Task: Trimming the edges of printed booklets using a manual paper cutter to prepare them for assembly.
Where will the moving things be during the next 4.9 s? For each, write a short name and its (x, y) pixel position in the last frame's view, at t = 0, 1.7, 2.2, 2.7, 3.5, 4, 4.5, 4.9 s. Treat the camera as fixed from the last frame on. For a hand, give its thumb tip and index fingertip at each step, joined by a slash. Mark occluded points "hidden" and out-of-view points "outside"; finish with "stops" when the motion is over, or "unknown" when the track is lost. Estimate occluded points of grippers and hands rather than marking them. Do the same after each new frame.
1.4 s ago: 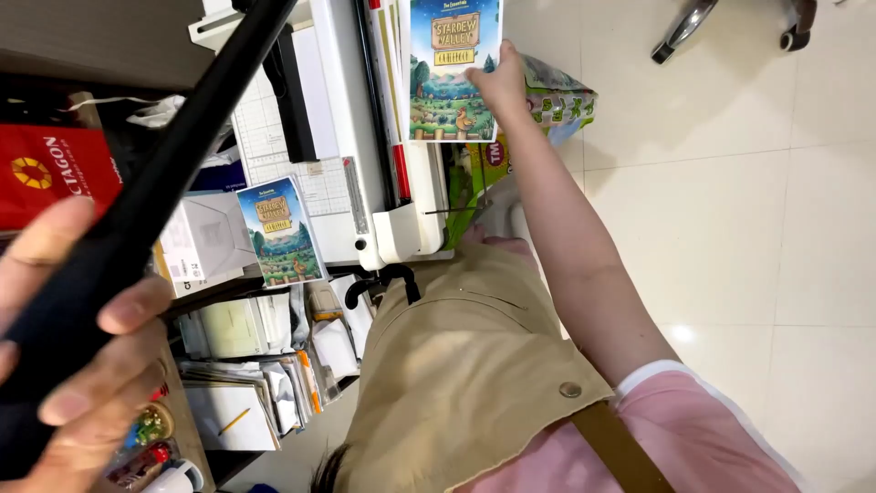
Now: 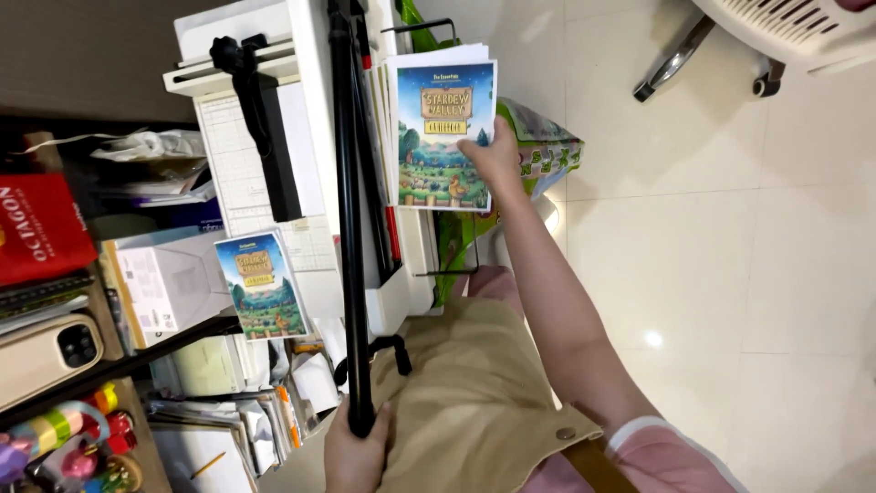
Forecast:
black paper cutter lever: (350, 233) hidden hidden hidden outside stops
stack of printed pages with blue cover: (443, 133) (448, 148) (452, 165) (446, 198) (188, 303) (206, 318) (137, 353) (145, 332)
right hand: (459, 143)/(472, 122) (467, 139)/(486, 119) (466, 158)/(481, 135) (492, 204)/(505, 171) (233, 290)/(236, 260) (250, 290)/(234, 272) (184, 333)/(112, 314) (208, 298)/(205, 289)

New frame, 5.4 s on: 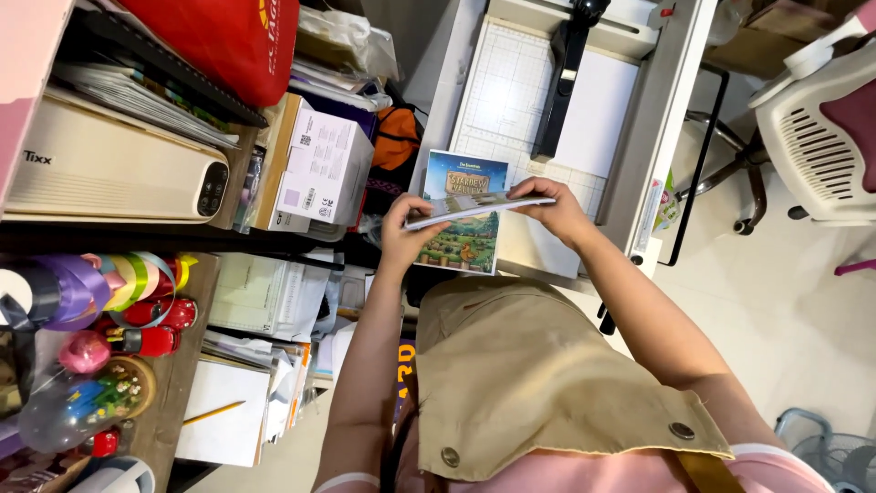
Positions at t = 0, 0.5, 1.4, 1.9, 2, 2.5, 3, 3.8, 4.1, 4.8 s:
stack of printed pages with blue cover: (478, 208) (480, 198) (480, 195) (462, 223) (456, 222) (468, 228) stops
stack of pages with white and olive faces: (600, 112) (600, 112) (600, 112) (600, 112) (600, 112) (600, 112) (600, 112) (600, 112) (600, 112) (589, 136)
left hand: (452, 224)/(432, 209) (450, 209)/(421, 181) (439, 205)/(432, 201) (436, 211)/(416, 184) (435, 213)/(406, 181) (606, 305)/(586, 297) (616, 320)/(603, 301) (567, 288)/(566, 296) (614, 165)/(607, 154) (597, 132)/(617, 58)
right hand: (509, 210)/(512, 196) (509, 200)/(515, 184) (512, 198)/(514, 187) (529, 231)/(541, 194) (555, 245)/(557, 223) (596, 297)/(572, 316) (601, 297)/(598, 316) (554, 313)/(561, 307) (611, 329)/(616, 344) (563, 309)/(566, 326)

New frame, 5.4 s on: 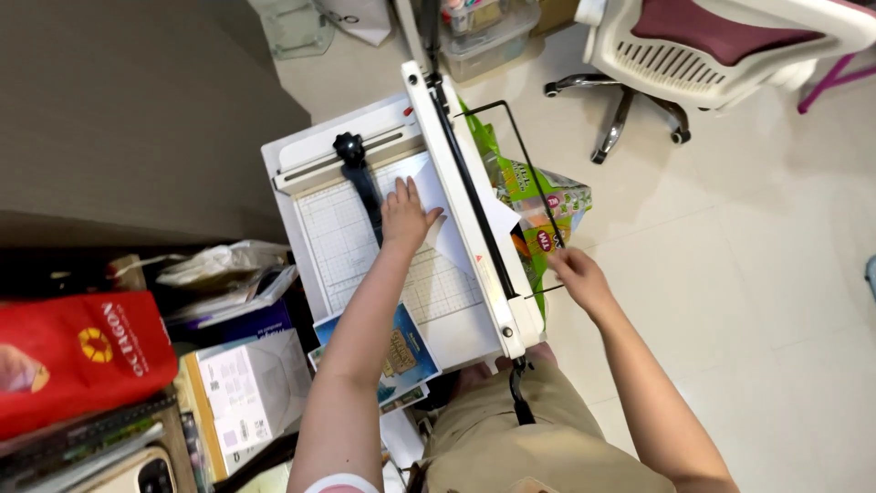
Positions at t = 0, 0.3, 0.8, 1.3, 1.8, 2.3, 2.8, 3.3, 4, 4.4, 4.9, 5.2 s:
stack of printed pages with blue cover: (401, 356) (401, 356) (376, 360) (322, 405) (222, 492) (366, 376) (394, 352) (396, 352) (381, 360) (362, 370) (348, 367) (345, 364)
stack of pages with white and olive faces: (449, 219) (438, 212) (508, 201) (366, 320) (392, 352) (429, 329) hidden hidden hidden hidden hidden hidden
left hand: (443, 207)/(410, 180) (362, 291)/(344, 275) (334, 380)/(329, 380) (283, 450)/(282, 443) outside (326, 408)/(319, 406) (362, 378)/(333, 378) (355, 373)/(324, 374) (335, 400)/(328, 390) (324, 412)/(306, 398) (289, 410)/(295, 401) (286, 403)/(296, 396)
right hand: (545, 255)/(548, 259) (503, 221)/(511, 220) (555, 188)/(553, 193) (388, 285)/(382, 282) (332, 380)/(312, 352) (405, 294)/(417, 284) (398, 336)/(421, 299) (406, 324)/(421, 292) (402, 350)/(395, 335) (380, 368)/(373, 323) (360, 349)/(366, 319) (360, 354)/(361, 322)

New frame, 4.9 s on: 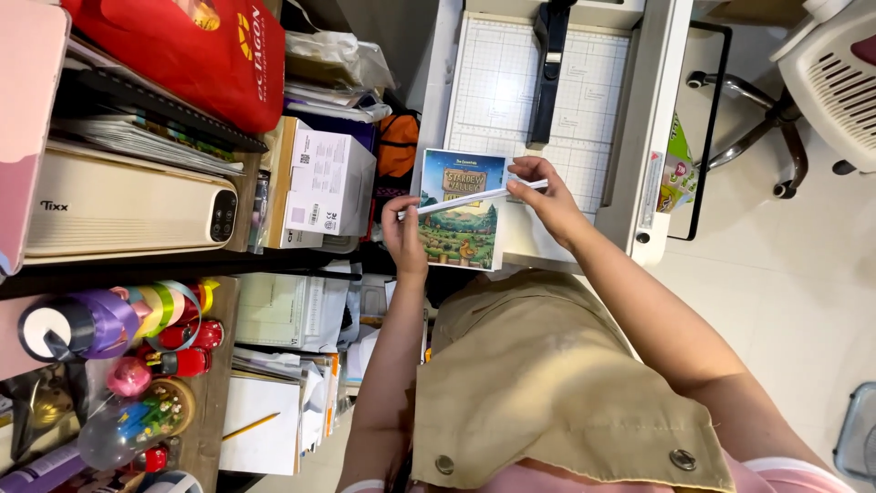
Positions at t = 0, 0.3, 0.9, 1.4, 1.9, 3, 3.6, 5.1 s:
stack of printed pages with blue cover: (472, 199) (470, 195) (464, 196) (472, 198) (473, 199) (467, 203) (464, 183) (468, 179)
left hand: (411, 205)/(416, 201) (407, 198)/(416, 198) (405, 204)/(418, 200) (435, 207)/(398, 192) (421, 210)/(402, 198) (439, 210)/(431, 209) (442, 234)/(417, 213) (446, 191)/(429, 167)
right hand: (506, 184)/(515, 162) (506, 187)/(512, 161) (516, 184)/(505, 166) (504, 207)/(505, 178) (504, 201)/(506, 184) (515, 202)/(506, 167) (502, 185)/(496, 182) (489, 186)/(494, 176)

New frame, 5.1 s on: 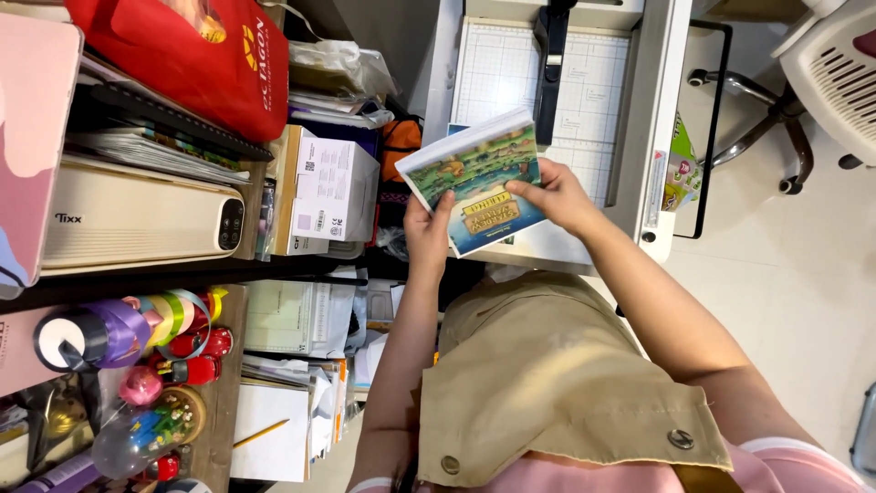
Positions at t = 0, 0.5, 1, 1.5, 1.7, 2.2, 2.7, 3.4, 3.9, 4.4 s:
stack of printed pages with blue cover: (475, 183) (493, 180) (486, 192) (451, 189) (462, 191) (496, 198) (500, 197) (501, 198) (493, 210) (485, 214)
left hand: (454, 196)/(436, 172) (459, 191)/(448, 181) (468, 200)/(457, 193) (448, 196)/(435, 177) (443, 201)/(422, 179) (459, 213)/(451, 206) (446, 220)/(446, 193) (463, 210)/(449, 200) (456, 198)/(438, 177) (458, 193)/(437, 177)
right hand: (497, 190)/(501, 180) (491, 187)/(499, 178) (495, 196)/(501, 183) (505, 203)/(500, 193) (519, 190)/(520, 183) (540, 197)/(538, 181) (538, 197)/(534, 178) (530, 204)/(534, 185) (533, 204)/(541, 181) (530, 213)/(536, 200)

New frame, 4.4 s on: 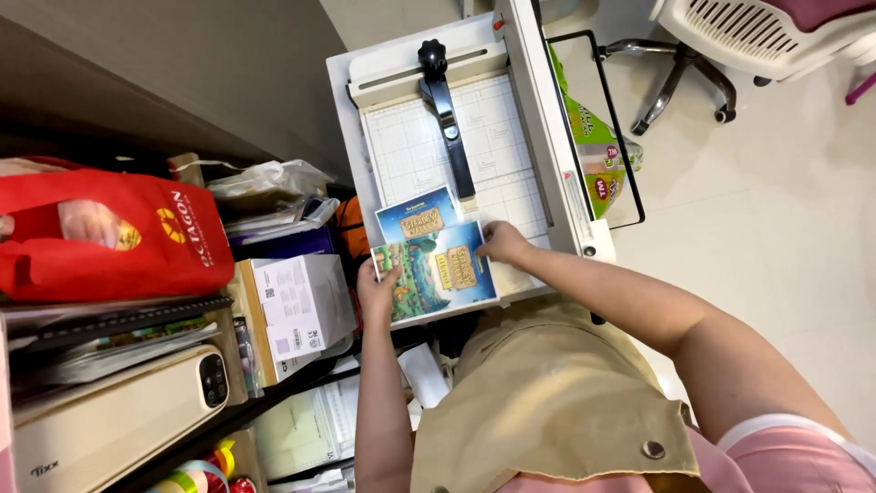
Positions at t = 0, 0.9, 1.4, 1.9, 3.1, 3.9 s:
stack of printed pages with blue cover: (435, 273) (449, 261) stops
left hand: (402, 265)/(379, 256) (465, 125)/(432, 104) (463, 121)/(434, 102) (459, 123)/(431, 104) (456, 112)/(425, 89) (456, 112)/(425, 90)
right hand: (477, 254)/(479, 238) (421, 62)/(430, 40) (437, 61)/(419, 66) (413, 69)/(442, 56) (446, 76)/(438, 50) (446, 75)/(439, 51)

